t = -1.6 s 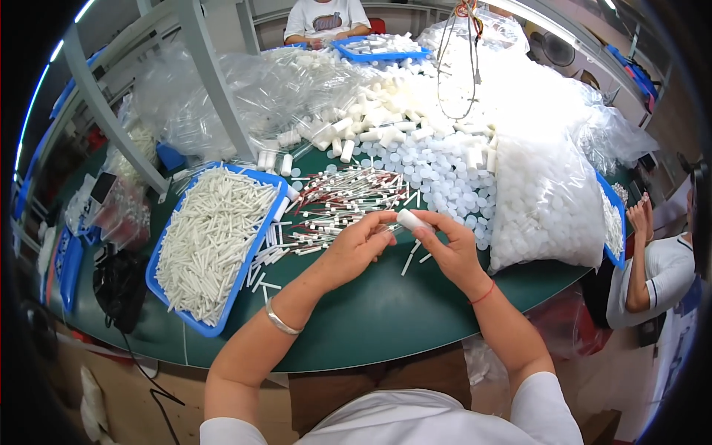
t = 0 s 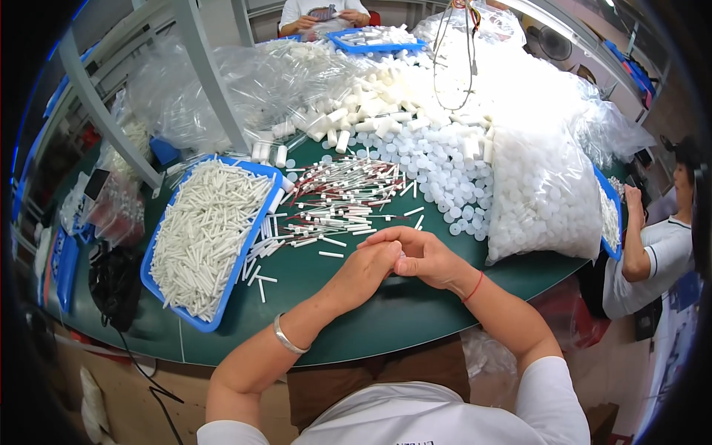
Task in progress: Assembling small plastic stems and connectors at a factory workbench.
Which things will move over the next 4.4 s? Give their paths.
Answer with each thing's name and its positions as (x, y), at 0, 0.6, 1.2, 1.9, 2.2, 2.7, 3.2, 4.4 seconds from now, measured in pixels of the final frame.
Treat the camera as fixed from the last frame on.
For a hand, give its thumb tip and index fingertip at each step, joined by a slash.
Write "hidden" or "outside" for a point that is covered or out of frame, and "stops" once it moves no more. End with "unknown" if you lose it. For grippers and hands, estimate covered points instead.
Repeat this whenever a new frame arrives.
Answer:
thin white tube: hidden hidden hidden hidden hidden (366, 238) (356, 244) (487, 194)
white-tipped stem with red wire: hidden hidden hidden hidden hidden hidden (378, 243) (468, 193)
left hand: (394, 243)/(395, 267) (391, 237)/(400, 264) (376, 227)/(398, 252) (332, 254)/(333, 249) (343, 254)/(342, 247) (354, 243)/(356, 236) (362, 248)/(364, 241) (451, 233)/(453, 224)
right hand: (396, 262)/(369, 238) (401, 245)/(369, 236) (391, 284)/(383, 232) (478, 379)/(488, 369) (478, 368)/(479, 359) (391, 217)/(391, 214) (393, 246)/(393, 243) (470, 193)/(472, 188)

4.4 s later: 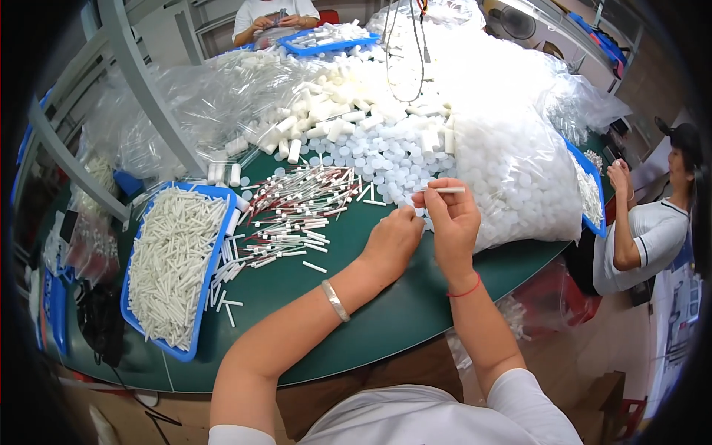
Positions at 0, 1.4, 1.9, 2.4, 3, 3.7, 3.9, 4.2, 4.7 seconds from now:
white foam cylinder: (294, 151) (294, 151) (294, 151) (291, 128) (338, 221) (337, 237) (337, 240) (350, 234) (355, 223)
thin white tube: (448, 190) (385, 223) (410, 204) hidden hidden hidden hidden hidden hidden
white-tipped stem with red wire: (427, 191) (366, 227) (378, 204) hidden hidden hidden hidden hidden hidden
translucent round cap: (418, 211) (356, 229) (385, 206) (388, 209) (365, 211) hidden hidden hidden hidden
left hand: (418, 234)/(419, 223) (352, 235)/(354, 223) (371, 196)/(364, 183) (298, 156)/(295, 150) (345, 229)/(332, 218) (345, 232)/(348, 230) (348, 237)/(340, 218) (358, 217)/(353, 206) (274, 167)/(272, 161)
right hand: (429, 191)/(431, 185) (369, 234)/(367, 230) (393, 206)/(386, 204) (398, 200)/(392, 204) (370, 221)/(368, 212) (368, 233)/(364, 225) (372, 238)/(359, 223) (365, 246)/(359, 223) (364, 235)/(363, 215)

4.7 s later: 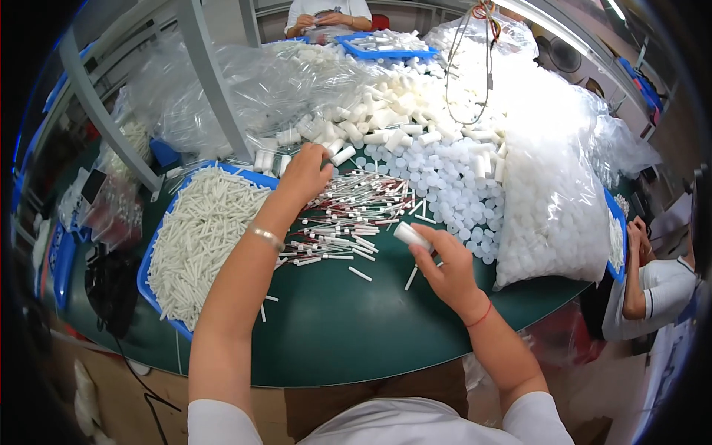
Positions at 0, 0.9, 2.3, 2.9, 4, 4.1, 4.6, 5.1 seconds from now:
white foam cylinder: (412, 237) (393, 263) (409, 280) (394, 283) hidden hidden hidden hidden
thin white tube: (359, 274) (359, 274) (359, 274) (359, 274) (364, 276) (365, 276) (379, 293) (367, 285)
clear plastic sleeve: hidden (376, 256) (407, 277) (395, 279) hidden hidden hidden hidden
left hand: (326, 165)/(325, 159) (386, 261)/(378, 258) (402, 264)/(405, 281) (395, 253)/(404, 283) (354, 287)/(367, 268) (351, 281)/(359, 267) (368, 296)/(369, 292) (372, 285)/(372, 278)
right hand: (413, 249)/(416, 229) (404, 269)/(397, 254) (402, 286)/(381, 264) (409, 264)/(383, 247) (477, 395)/(490, 382) (477, 391)/(489, 378) (352, 249)/(351, 241) (353, 214)/(355, 210)

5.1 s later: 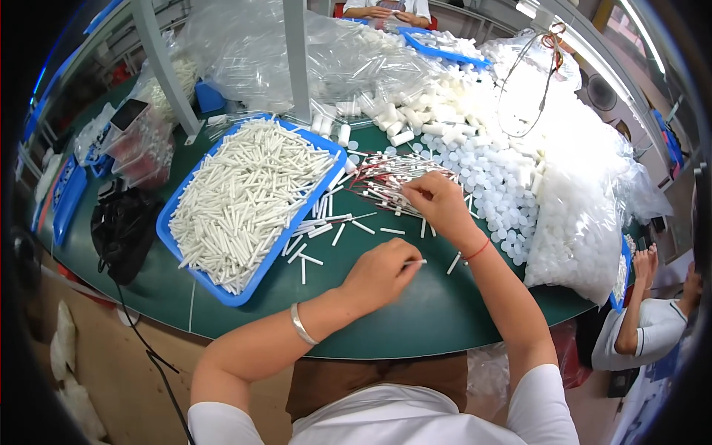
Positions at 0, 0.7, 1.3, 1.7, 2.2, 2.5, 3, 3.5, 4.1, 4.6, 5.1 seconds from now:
thin white tube: (415, 263) (403, 239) (405, 241) (417, 244) (502, 225) hidden hidden hidden (482, 240) (481, 240) hidden
white-tipped stem with red wire: (409, 189) (434, 217) (424, 226) (429, 240) (517, 220) (498, 222) (465, 224) (466, 224) (467, 232) (465, 234) hidden
translucent round cap: hidden hidden hidden hidden hidden hidden (454, 218) (443, 211) (447, 216) (448, 226) (459, 238)
left hand: (415, 265)/(416, 258) (407, 240)/(407, 236) (409, 242)/(410, 239) (423, 248)/(419, 247) (482, 219)/(482, 210) (478, 218)/(488, 205) (455, 217)/(455, 207) (446, 212)/(447, 205) (448, 214)/(447, 211) (449, 225)/(448, 219) (455, 241)/(454, 233)
right hand: (407, 194)/(408, 191) (430, 220)/(431, 219) (422, 231)/(421, 228) (434, 245)/(429, 240) (514, 222)/(510, 219) (525, 218)/(520, 216) (476, 227)/(470, 226) (471, 231)/(468, 230) (471, 235)/(471, 230) (469, 239)/(471, 232) (467, 241)/(467, 238)

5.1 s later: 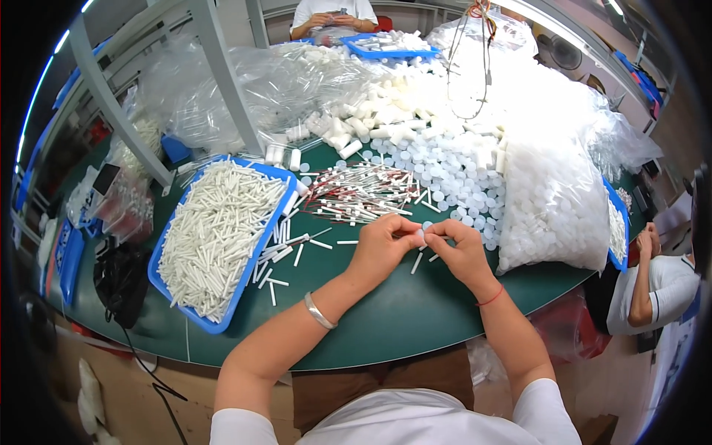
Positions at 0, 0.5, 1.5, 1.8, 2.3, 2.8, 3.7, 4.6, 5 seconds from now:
white foam cylinder: (350, 149) (360, 171) (384, 229) (380, 227) (385, 245) (393, 231) (398, 224) (379, 253) (387, 262)
translucent round cap: (421, 235) (434, 226) (397, 215) (394, 218) hidden hidden hidden hidden hidden
clear plastic sleeve: hidden hidden hidden hidden hidden hidden (372, 226) (379, 254) (389, 262)
left hand: (417, 239)/(415, 231) (366, 152)/(360, 149) (396, 240)/(395, 220) (383, 233)/(389, 225) (380, 242)/(377, 224) (300, 152)/(294, 148) (376, 237)/(378, 221) (378, 233)/(383, 257) (382, 249)/(388, 266)
right hand: (428, 237)/(428, 233) (440, 226)/(443, 227) (399, 225)/(400, 217) (399, 224)/(402, 219) (402, 244)/(390, 229) (395, 243)/(398, 225) (401, 233)/(398, 213) (389, 252)/(380, 233) (385, 262)/(362, 239)

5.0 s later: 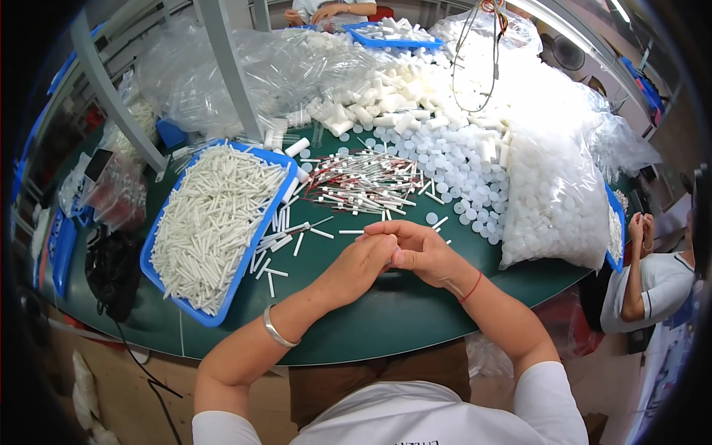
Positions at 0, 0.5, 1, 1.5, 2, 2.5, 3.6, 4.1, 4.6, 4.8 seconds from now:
white foam cylinder: (395, 254) (392, 254) (382, 241) (436, 308) hidden hidden hidden hidden hidden hidden
white-tipped stem with red wire: hidden hidden hidden hidden hidden hidden (344, 179) (378, 206) (372, 218) (372, 224)
clear plastic sleeve: (395, 254) (392, 254) (382, 241) (436, 308) hidden hidden hidden hidden hidden hidden
left hand: (388, 240)/(392, 258) (390, 231)/(396, 262) (373, 210)/(393, 238) (422, 266)/(436, 294) (333, 232)/(333, 224) (345, 238)/(347, 236) (368, 232)/(367, 224) (371, 230)/(374, 226) (366, 227)/(366, 226) (367, 227)/(365, 225)
right hand: (392, 253)/(367, 229) (394, 245)/(369, 226) (396, 231)/(383, 205) (432, 327)/(446, 282) (479, 377)/(487, 371) (484, 344)/(486, 341) (347, 177)/(351, 182) (385, 200)/(382, 200) (376, 221)/(377, 216) (376, 230)/(375, 222)

